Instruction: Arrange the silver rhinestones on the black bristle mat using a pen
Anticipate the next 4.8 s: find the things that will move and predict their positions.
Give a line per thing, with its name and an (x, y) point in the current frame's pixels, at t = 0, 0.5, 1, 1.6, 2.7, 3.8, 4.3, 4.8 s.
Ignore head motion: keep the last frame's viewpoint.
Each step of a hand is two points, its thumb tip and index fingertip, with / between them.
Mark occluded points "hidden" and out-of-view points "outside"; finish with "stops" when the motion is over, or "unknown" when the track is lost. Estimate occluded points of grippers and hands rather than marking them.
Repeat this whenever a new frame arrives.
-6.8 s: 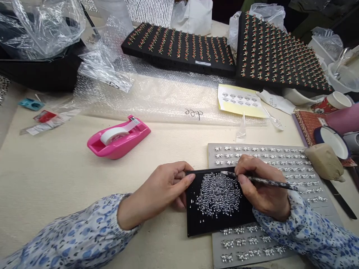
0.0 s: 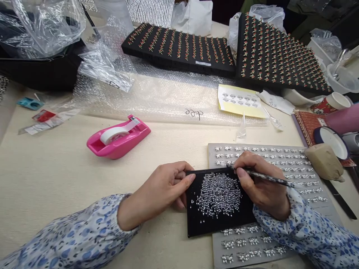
right hand: (240, 173)/(236, 171) (239, 173)/(235, 170) (238, 172)/(236, 169) (243, 180)/(241, 181) (238, 173)/(236, 170) (238, 172)/(236, 169) (245, 180)/(243, 180) (243, 170)/(241, 169)

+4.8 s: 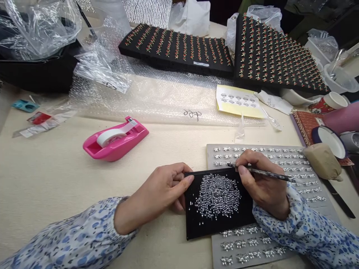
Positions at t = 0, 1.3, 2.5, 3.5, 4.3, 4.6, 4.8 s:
patterned rhinestone picker pen: (261, 173) (263, 181) (253, 164) (251, 160) (254, 176) (253, 177) (251, 178)
right hand: (242, 171)/(239, 170) (243, 181)/(242, 182) (237, 163)/(235, 160) (237, 160)/(235, 154) (237, 179)/(234, 178) (235, 180)/(231, 179) (235, 181)/(231, 181)

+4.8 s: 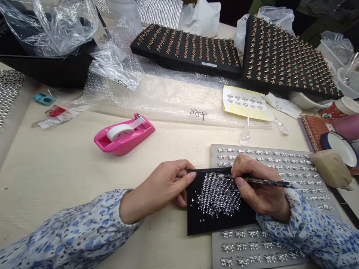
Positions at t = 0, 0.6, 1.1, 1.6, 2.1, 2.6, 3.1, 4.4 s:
patterned rhinestone picker pen: (255, 180) (256, 159) (253, 157) stops
right hand: (238, 182)/(234, 182) (237, 157)/(234, 154) stops

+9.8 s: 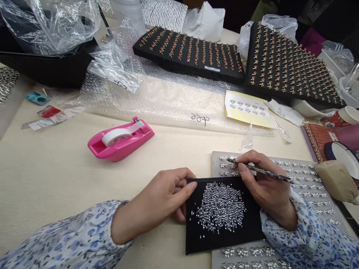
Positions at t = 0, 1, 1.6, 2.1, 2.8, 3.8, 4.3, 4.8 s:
patterned rhinestone picker pen: (260, 170) (260, 171) (268, 192) (266, 192) (268, 193) (258, 168) stops
right hand: (241, 168)/(238, 163) (241, 169)/(238, 165) (247, 192)/(242, 192) (245, 192)/(240, 193) (248, 192)/(242, 191) (238, 165)/(236, 163) stops

